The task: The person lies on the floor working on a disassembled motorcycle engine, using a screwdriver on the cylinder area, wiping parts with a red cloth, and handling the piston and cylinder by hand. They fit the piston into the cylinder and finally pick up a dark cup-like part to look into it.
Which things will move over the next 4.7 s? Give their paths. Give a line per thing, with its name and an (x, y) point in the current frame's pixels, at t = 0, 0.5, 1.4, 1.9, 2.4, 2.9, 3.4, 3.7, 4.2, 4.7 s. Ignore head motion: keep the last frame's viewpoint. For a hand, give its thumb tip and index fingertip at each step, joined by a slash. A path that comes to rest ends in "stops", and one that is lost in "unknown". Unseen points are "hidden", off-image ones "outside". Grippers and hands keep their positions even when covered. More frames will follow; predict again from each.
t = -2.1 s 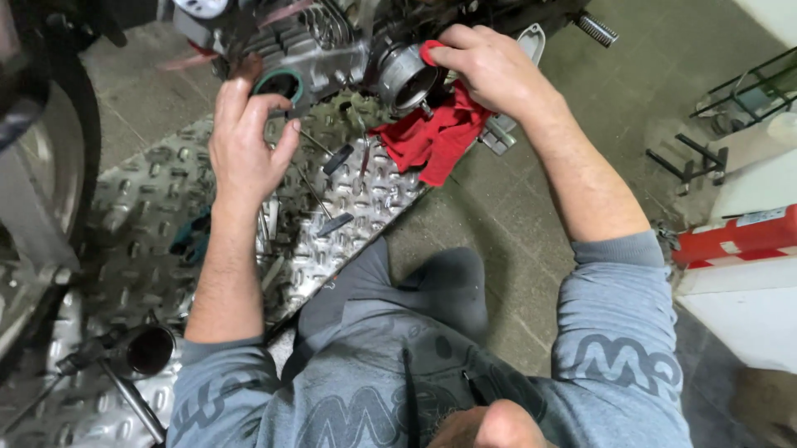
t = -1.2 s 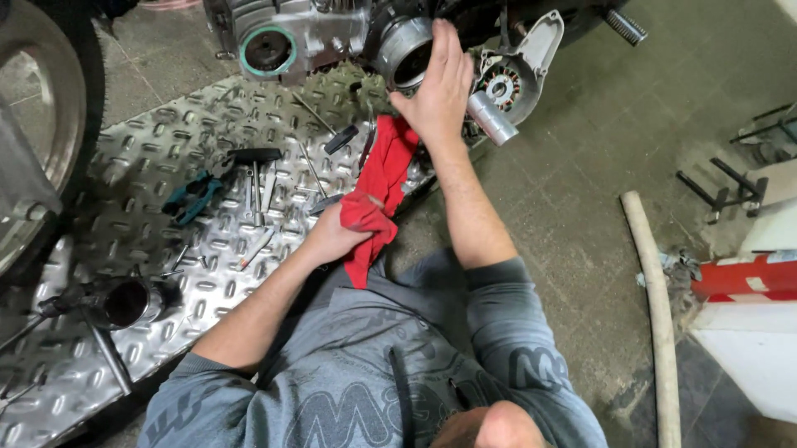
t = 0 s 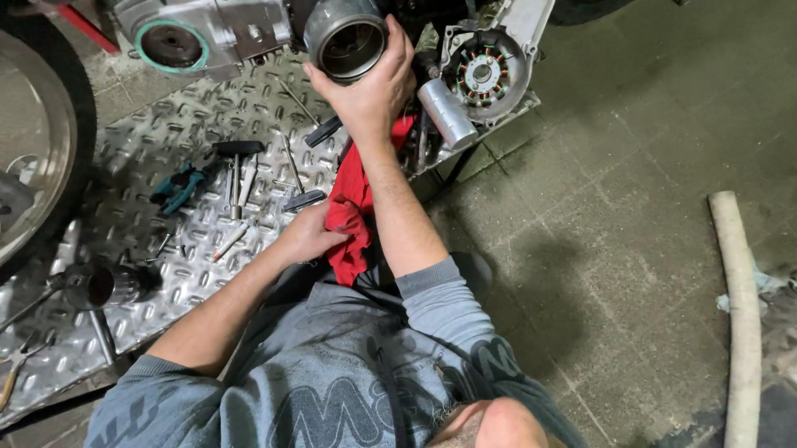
red cloth: (352, 209) (355, 211) (293, 178) (284, 158) (292, 179) (284, 168) (284, 182) (298, 178) (322, 152) (275, 164)
gray T-handle socket wrench: (298, 180) (298, 180) (298, 180) (298, 180) (298, 180) (298, 180) (298, 180) (298, 180) (298, 180) (281, 164)
black T-handle socket wrench: (308, 115) (308, 115) (308, 115) (308, 115) (308, 115) (312, 134) (317, 159) (359, 167) (350, 119) (309, 140)
cup-shaped metal flywheel rotor: (346, 39) (348, 39) (304, 54) (205, 46) stops
left hand: (345, 237)/(345, 215) (353, 237)/(350, 213) (286, 230)/(289, 216) (261, 275)/(270, 264) (248, 284)/(253, 274) (263, 235)/(253, 200) (286, 213)/(285, 194) (288, 213)/(286, 193) (309, 185)/(312, 148) (283, 207)/(281, 193)
right hand: (311, 65)/(392, 18) (309, 69)/(393, 21) (320, 76)/(386, 32) (256, 184)/(250, 168) (305, 140)/(289, 131) (311, 126)/(314, 110) (322, 213)/(330, 190) (337, 214)/(348, 197) (339, 184)/(348, 163) (318, 176)/(307, 130)

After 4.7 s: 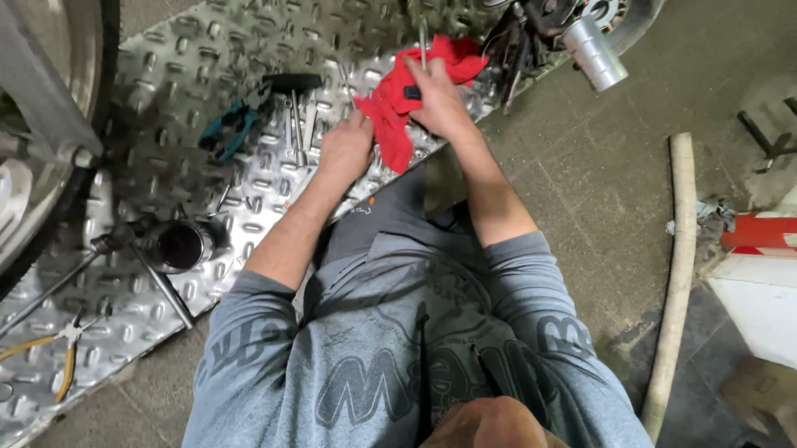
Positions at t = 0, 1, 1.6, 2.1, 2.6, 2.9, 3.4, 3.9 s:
red cloth: (398, 100) (429, 75) stops
gray T-handle socket wrench: (347, 92) (358, 43) (355, 38) (340, 38) (343, 35) (361, 26) (385, 13) (368, 18)
black T-handle socket wrench: (421, 70) (401, 74) (401, 74) (401, 74) (401, 74) (401, 74) (401, 74) hidden
left hand: (366, 146)/(366, 130) (407, 101)/(392, 95) (405, 77)/(384, 65) (347, 77)/(336, 64) (354, 79)/(343, 71) (397, 67)/(398, 56) (458, 29)/(452, 39) (425, 31)/(422, 53)
right hand: (411, 112)/(409, 56) (506, 7)/outside (501, 22)/(506, 13) (506, 33)/(509, 22) (505, 35)/(509, 27) (507, 32)/(510, 23) outside outside

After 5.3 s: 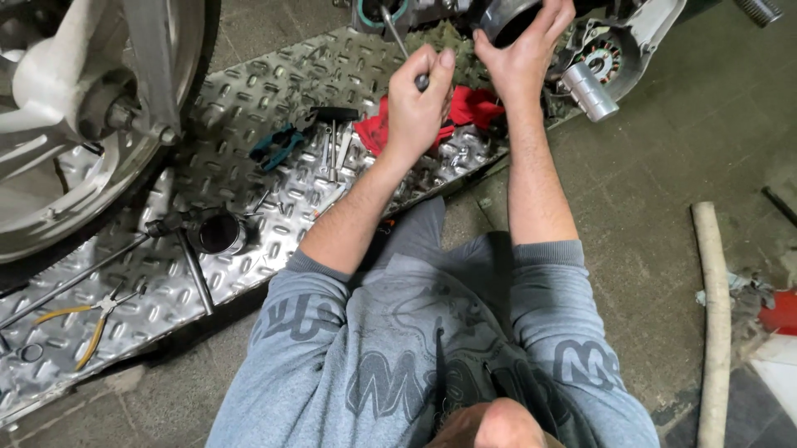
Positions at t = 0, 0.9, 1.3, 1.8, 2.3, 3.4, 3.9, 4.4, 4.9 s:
gray T-handle socket wrench: (403, 51) (404, 51) (403, 47) (403, 59) (396, 63) (392, 70) (394, 67) (394, 52) (388, 51)
left hand: (447, 58)/(437, 89) (447, 66)/(445, 84) (441, 71)/(442, 80) (439, 100)/(436, 102) (454, 84)/(430, 97) (459, 96)/(423, 102) (466, 97)/(428, 97) (479, 82)/(441, 81) (472, 75)/(436, 83)

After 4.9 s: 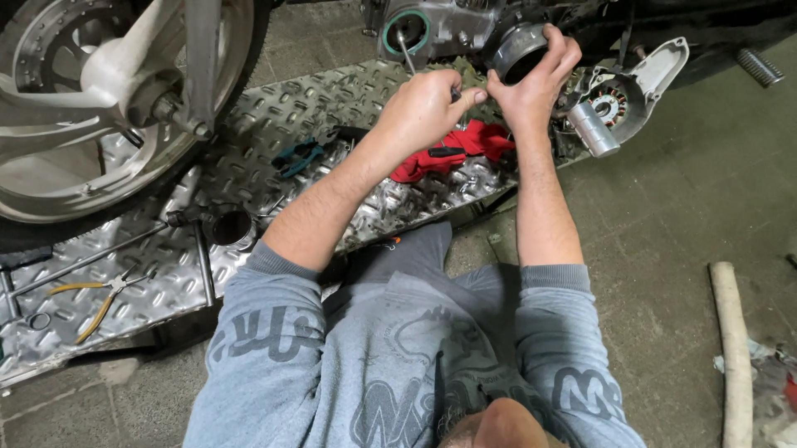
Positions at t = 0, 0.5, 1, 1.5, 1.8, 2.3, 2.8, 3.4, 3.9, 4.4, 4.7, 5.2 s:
gray T-handle socket wrench: (411, 67) (429, 72) (423, 65) (420, 51) (428, 64) (427, 66) (416, 100) (400, 148) (395, 159) stops
left hand: (485, 97)/(452, 103) (495, 106)/(459, 110) (489, 87)/(459, 96) (485, 59)/(459, 81) (489, 74)/(462, 92) (496, 81)/(468, 91) (483, 146)/(458, 145) (416, 199)/(408, 183) (346, 17)/(362, 12) outside outside outside

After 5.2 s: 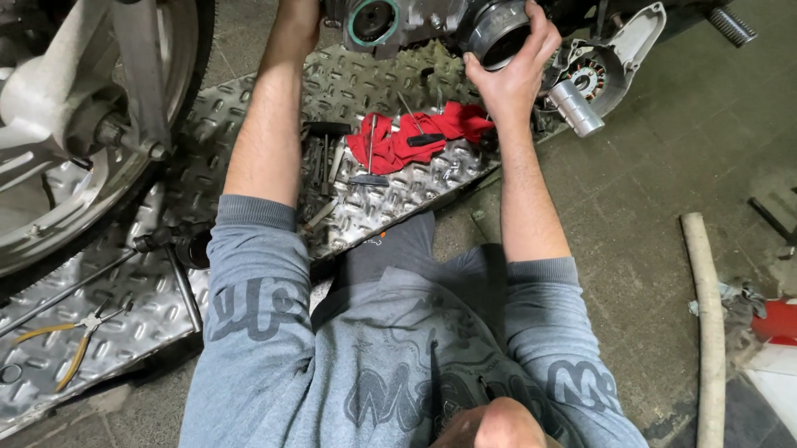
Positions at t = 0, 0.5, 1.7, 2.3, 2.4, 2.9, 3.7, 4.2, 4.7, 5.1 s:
left hand: outside outside (394, 50)/(374, 6) (401, 52)/(379, 11) (400, 53)/(379, 10) (402, 54)/(377, 11) (392, 36)/(378, 21) (387, 12)/(382, 14) stops

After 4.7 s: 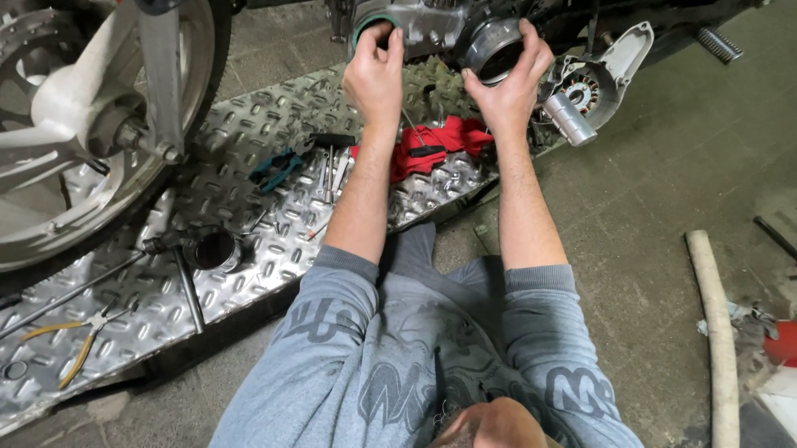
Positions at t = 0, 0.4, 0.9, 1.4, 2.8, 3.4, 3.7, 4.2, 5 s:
left hand: (395, 34)/(386, 34) (395, 32)/(389, 37) (397, 121)/(390, 123) (382, 71)/(373, 63) (367, 59)/(366, 54) (387, 45)/(373, 49) (381, 43)/(373, 52) (389, 63)/(372, 57) (390, 44)/(378, 47)

